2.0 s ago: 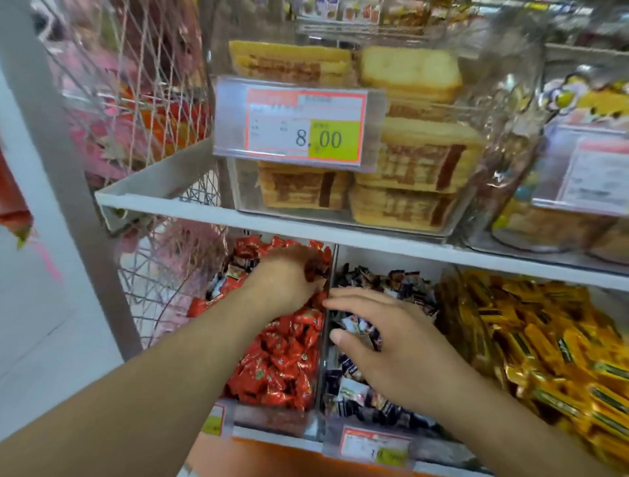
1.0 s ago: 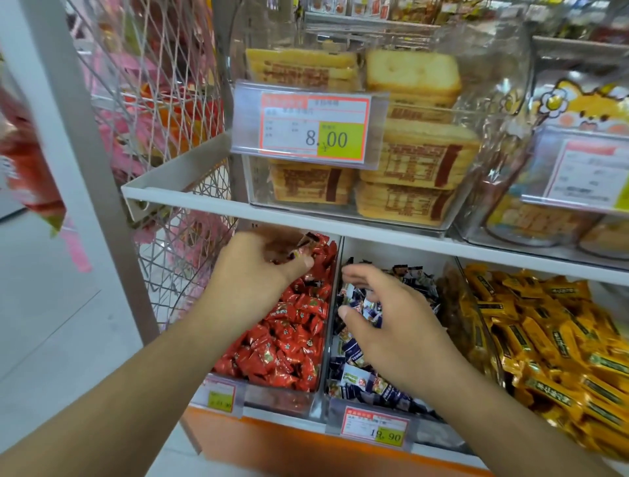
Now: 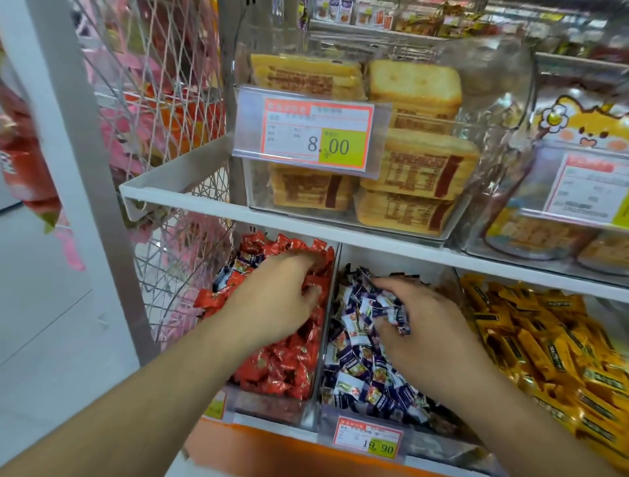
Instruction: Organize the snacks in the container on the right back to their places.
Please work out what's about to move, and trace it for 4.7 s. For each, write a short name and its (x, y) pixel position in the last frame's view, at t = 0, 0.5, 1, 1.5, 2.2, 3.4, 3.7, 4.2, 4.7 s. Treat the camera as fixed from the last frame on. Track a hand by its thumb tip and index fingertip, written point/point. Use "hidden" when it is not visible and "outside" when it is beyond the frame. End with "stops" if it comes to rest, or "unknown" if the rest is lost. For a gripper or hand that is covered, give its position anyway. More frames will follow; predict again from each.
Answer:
navy and white wrapped candy: hidden (311, 289) (313, 282) (310, 283) (300, 259) hidden hidden hidden hidden
left hand: (321, 284)/(326, 256) (300, 301)/(293, 292) (304, 291)/(321, 259) (303, 287)/(311, 276) (309, 265)/(312, 250) (241, 342)/(200, 249) (236, 349)/(189, 252) (238, 349)/(191, 251) (239, 343)/(189, 249)
right hand: (373, 317)/(371, 268) (333, 326)/(314, 296) (343, 319)/(331, 302) (352, 324)/(338, 306) (352, 315)/(342, 294) (258, 284)/(257, 246) (240, 304)/(233, 283) (226, 266)/(224, 246) (227, 265)/(226, 251)

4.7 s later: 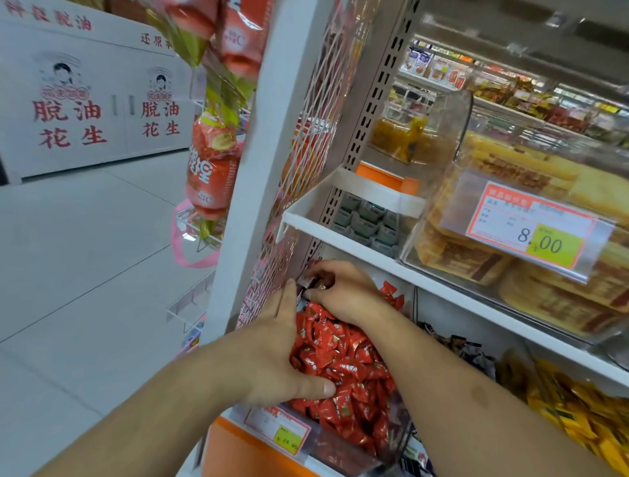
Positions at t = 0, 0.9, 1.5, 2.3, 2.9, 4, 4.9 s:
navy and white wrapped candy: (313, 284) (338, 267) (429, 348) (511, 400) hidden hidden hidden
navy and white wrapped candy: hidden hidden hidden hidden hidden (338, 301) (432, 360)
left hand: (335, 384)/(292, 272) (335, 381)/(295, 272) (435, 370)/(439, 329) (510, 435)/(525, 389) (426, 392)/(427, 324) (343, 372)/(329, 304) (402, 359)/(399, 337)
right hand: (305, 291)/(306, 275) (345, 264)/(348, 271) (444, 358)/(446, 359) (509, 402)/(516, 403) (497, 405)/(486, 394) (344, 292)/(339, 294) (450, 356)/(453, 352)

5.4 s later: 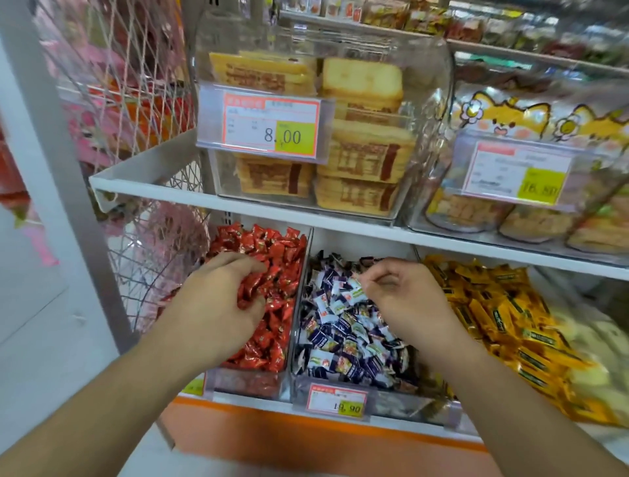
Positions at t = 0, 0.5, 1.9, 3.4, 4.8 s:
navy and white wrapped candy: hidden (185, 268) (194, 264) (329, 307) hidden
left hand: (263, 296)/(268, 263) (212, 319)/(159, 245) (208, 327)/(162, 250) (324, 313)/(323, 296) (215, 313)/(162, 246)
right hand: (364, 283)/(360, 290) (297, 282)/(287, 271) (195, 271)/(196, 262) (339, 304)/(335, 299) (197, 274)/(192, 258)

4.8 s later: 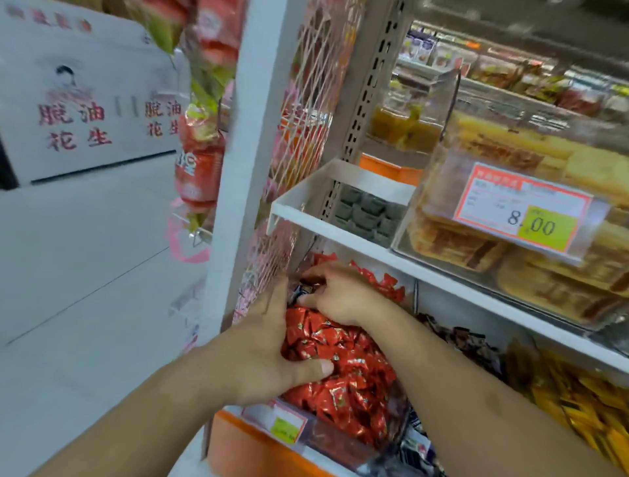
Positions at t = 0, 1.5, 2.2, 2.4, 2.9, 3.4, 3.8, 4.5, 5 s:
navy and white wrapped candy: (303, 292) (448, 349) hidden hidden hidden hidden hidden hidden hidden
navy and white wrapped candy: hidden hidden hidden hidden (369, 317) (376, 316) (391, 299) (484, 370) hidden
left hand: (331, 361)/(282, 270) (446, 372)/(442, 361) (469, 396)/(480, 365) (392, 355)/(404, 324) (364, 342)/(365, 316) (387, 328)/(389, 307) (398, 300)/(397, 297) (450, 370)/(455, 348) (388, 363)/(386, 332)
right hand: (298, 302)/(293, 283) (457, 352)/(462, 358) (518, 402)/(512, 387) (481, 386)/(473, 367) (412, 372)/(396, 343) (446, 367)/(435, 366) (450, 370)/(442, 368) (485, 374)/(490, 368) (442, 375)/(427, 331)

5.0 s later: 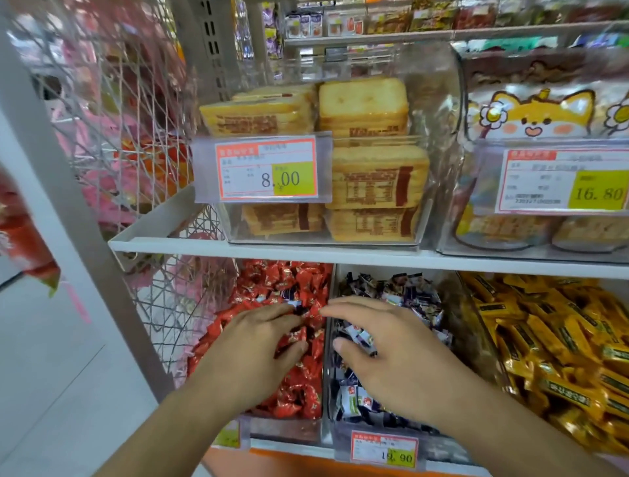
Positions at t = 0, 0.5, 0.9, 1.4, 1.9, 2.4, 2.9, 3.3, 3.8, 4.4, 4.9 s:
navy and white wrapped candy: (298, 308) (286, 301) (292, 310) (293, 309) (325, 315) hidden hidden hidden hidden hidden hidden
navy and white wrapped candy: hidden hidden hidden hidden hidden hidden (304, 317) (302, 299) (386, 315) hidden hidden
navy and white wrapped candy: hidden hidden hidden hidden hidden hidden hidden hidden hidden (283, 299) (384, 326)
left hand: (308, 339)/(306, 310) (301, 300)/(299, 291) (284, 311)/(293, 301) (287, 304)/(291, 302) (329, 311)/(326, 302) (304, 302)/(307, 294) (298, 312)/(301, 310) (297, 299)/(294, 294) (298, 303)/(305, 294) (287, 296)/(285, 288) (329, 308)/(332, 310)
right hand: (336, 333)/(319, 298) (352, 318)/(338, 310) (359, 325)/(343, 315) (360, 328)/(346, 318) (338, 328)/(336, 303) (381, 325)/(374, 315) (376, 330)/(365, 327) (352, 324)/(346, 307) (387, 317)/(380, 304) (384, 326)/(377, 324) (384, 328)/(383, 322)

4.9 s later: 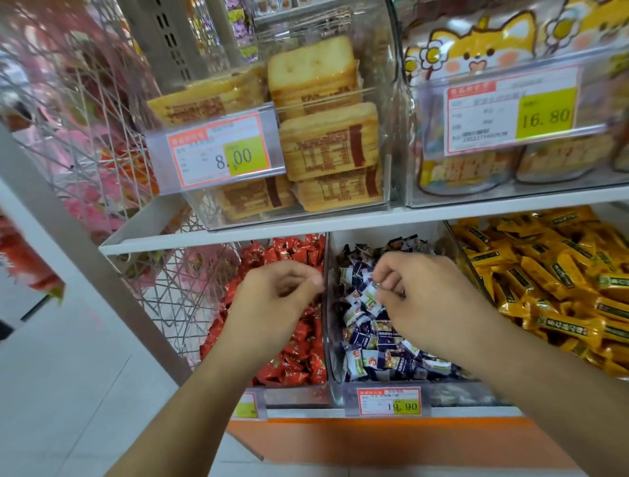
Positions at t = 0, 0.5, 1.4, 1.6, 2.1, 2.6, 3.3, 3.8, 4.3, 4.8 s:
navy and white wrapped candy: hidden (281, 278) (381, 280) hidden hidden hidden hidden hidden hidden hidden
navy and white wrapped candy: hidden hidden hidden hidden (272, 294) (282, 277) (366, 293) hidden hidden hidden
left hand: (319, 279)/(322, 281) (286, 284)/(285, 264) (313, 276)/(307, 259) (291, 284)/(284, 269) (283, 294)/(281, 281) (279, 276)/(278, 269) (352, 285)/(346, 283) (316, 303)/(319, 273) (277, 286)/(291, 282) (311, 308)/(315, 283)
right hand: (375, 290)/(374, 284) (387, 291)/(379, 285) (373, 302)/(369, 272) (379, 301)/(373, 279) (373, 302)/(370, 295) (375, 299)/(370, 291) (350, 302)/(353, 285) (383, 298)/(371, 277) (371, 300)/(361, 289) (377, 302)/(366, 294)

